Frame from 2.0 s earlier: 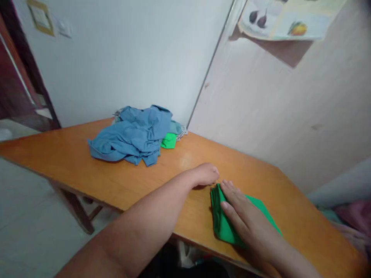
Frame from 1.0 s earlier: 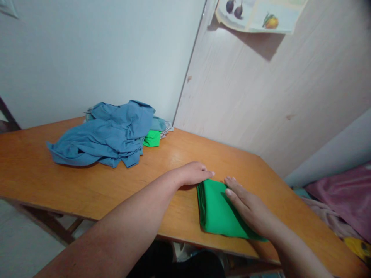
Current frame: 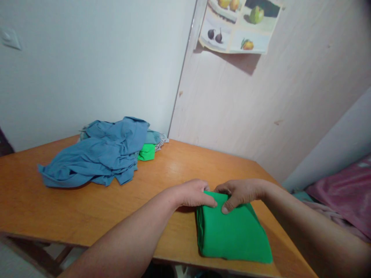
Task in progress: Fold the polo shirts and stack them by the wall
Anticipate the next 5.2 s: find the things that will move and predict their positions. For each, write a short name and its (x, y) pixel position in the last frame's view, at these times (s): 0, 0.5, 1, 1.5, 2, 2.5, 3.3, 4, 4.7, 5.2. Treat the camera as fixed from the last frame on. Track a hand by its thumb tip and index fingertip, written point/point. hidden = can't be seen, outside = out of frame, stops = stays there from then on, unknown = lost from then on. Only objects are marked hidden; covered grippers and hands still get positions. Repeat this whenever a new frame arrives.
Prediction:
folded green polo shirt: (232, 228) (217, 175) (217, 195) (215, 198) (217, 200) (217, 200) (217, 199) (218, 200) (223, 200) (222, 201)
left hand: (214, 206)/(208, 201) (203, 157)/(200, 169) (199, 158)/(198, 169) (196, 161)/(194, 171) (193, 182)/(195, 183) unknown
right hand: (227, 214)/(215, 204) (227, 183)/(224, 169) (222, 219)/(220, 204) (206, 181)/(205, 172) (205, 188)/(204, 176) (206, 187)/(204, 177) (204, 189)/(203, 177) (222, 177)/(216, 169) (222, 183)/(219, 179) (221, 185)/(220, 181)

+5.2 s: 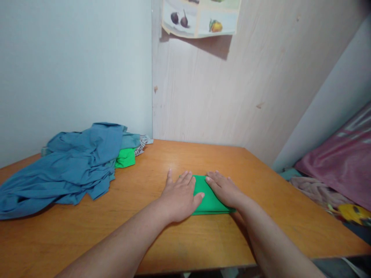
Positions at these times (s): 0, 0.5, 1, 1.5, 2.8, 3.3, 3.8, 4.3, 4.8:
folded green polo shirt: (209, 196) (211, 195) (207, 195) (201, 194) (204, 196) stops
left hand: (204, 194)/(199, 181) (205, 194)/(198, 179) (204, 194)/(197, 178) (192, 177)/(188, 172) (179, 176)/(179, 182) (179, 182)/(178, 185) (180, 181)/(181, 183) (180, 180)/(180, 183) (181, 179)/(184, 178)
right hand: (207, 179)/(207, 175) (215, 175)/(215, 174) (206, 181)/(208, 171) (202, 186)/(206, 176) (185, 191)/(188, 177) (186, 193)/(189, 178) (184, 195)/(186, 178) unknown

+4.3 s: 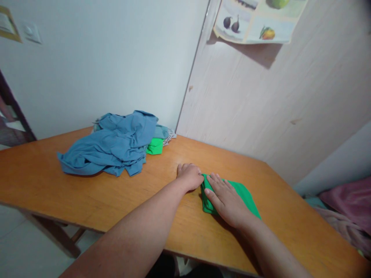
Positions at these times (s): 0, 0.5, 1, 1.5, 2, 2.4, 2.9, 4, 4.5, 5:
left hand: (200, 178)/(200, 180) (202, 176)/(204, 177) (202, 177)/(204, 177) (210, 169)/(212, 168) (227, 192)/(226, 180) (225, 196)/(224, 184) (226, 196)/(225, 185) (203, 173)/(204, 177) (204, 204)/(205, 211) (198, 208)/(199, 210)

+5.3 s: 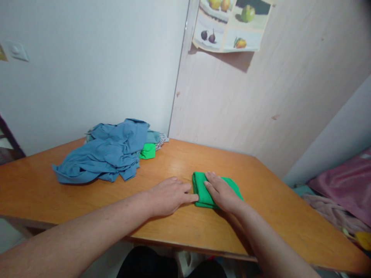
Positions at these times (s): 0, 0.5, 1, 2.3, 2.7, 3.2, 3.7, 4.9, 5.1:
folded green polo shirt: (214, 191) (213, 190) (214, 191) (220, 194) (216, 191) (215, 192) (216, 192) (237, 170) (246, 167)
left hand: (187, 201)/(194, 202) (190, 203)/(194, 204) (195, 185)/(197, 185) (221, 178)/(213, 169) (221, 184)/(208, 172) (220, 187)/(206, 175) (219, 185)/(207, 172) (196, 165)/(192, 172) (196, 166)/(193, 173)
right hand: (204, 183)/(205, 175) (204, 184)/(205, 175) (204, 184)/(204, 175) (226, 172)/(221, 171) (219, 182)/(220, 176) (218, 183)/(219, 177) (219, 183)/(219, 176) (236, 180)/(237, 177) (243, 173)/(243, 171)

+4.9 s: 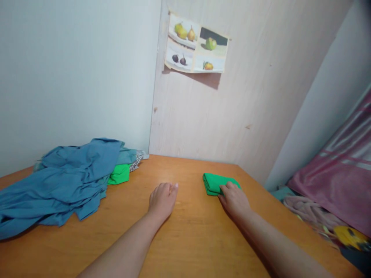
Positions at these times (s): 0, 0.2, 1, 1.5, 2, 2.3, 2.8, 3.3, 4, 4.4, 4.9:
folded green polo shirt: (220, 185) (230, 179) (227, 167) stops
blue polo shirt: (63, 185) (63, 185) (63, 185) (63, 185) (63, 185) (63, 185) (63, 185) (63, 185) (68, 186) (68, 192) (133, 212)
left hand: (176, 186)/(174, 193) (177, 186)/(174, 194) (178, 188)/(175, 196) (178, 189)/(175, 196) (179, 189)/(176, 195) (179, 188)/(175, 195) (179, 188)/(175, 195) (161, 176)/(158, 174) (103, 175)/(102, 171) (121, 163)/(125, 161) (195, 218)/(197, 219)
right hand: (221, 195)/(221, 192) (227, 186)/(228, 184) (225, 172)/(227, 170) (224, 172)/(226, 167) (226, 172)/(227, 169) (223, 175)/(222, 174) (209, 185)/(210, 190) (200, 192)/(203, 199) stops

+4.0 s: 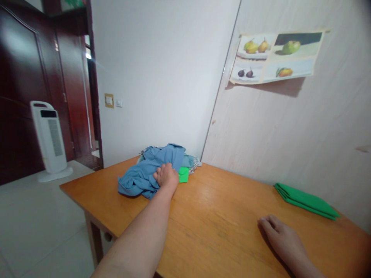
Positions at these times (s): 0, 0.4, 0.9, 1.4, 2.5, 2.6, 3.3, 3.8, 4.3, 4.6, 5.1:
blue polo shirt: (151, 171) (153, 176) (192, 209) (198, 220) (223, 224) (234, 232) (228, 239) (234, 239) (236, 241) (238, 241) (247, 238)
left hand: (172, 170)/(171, 166) (189, 163)/(190, 162) (263, 249)/(265, 251) outside (246, 253)/(248, 247) (253, 267)/(260, 275) (236, 228)/(227, 217) (226, 207)/(215, 211) (236, 210)/(235, 214) (217, 178)/(213, 180) (195, 155)/(195, 158)
right hand: (261, 220)/(263, 230) (260, 220)/(263, 230) (260, 219)/(262, 230) (241, 225)/(240, 207) (285, 214)/(278, 223) (288, 208)/(279, 213) (246, 230)/(242, 225) (252, 222)/(253, 226) unknown

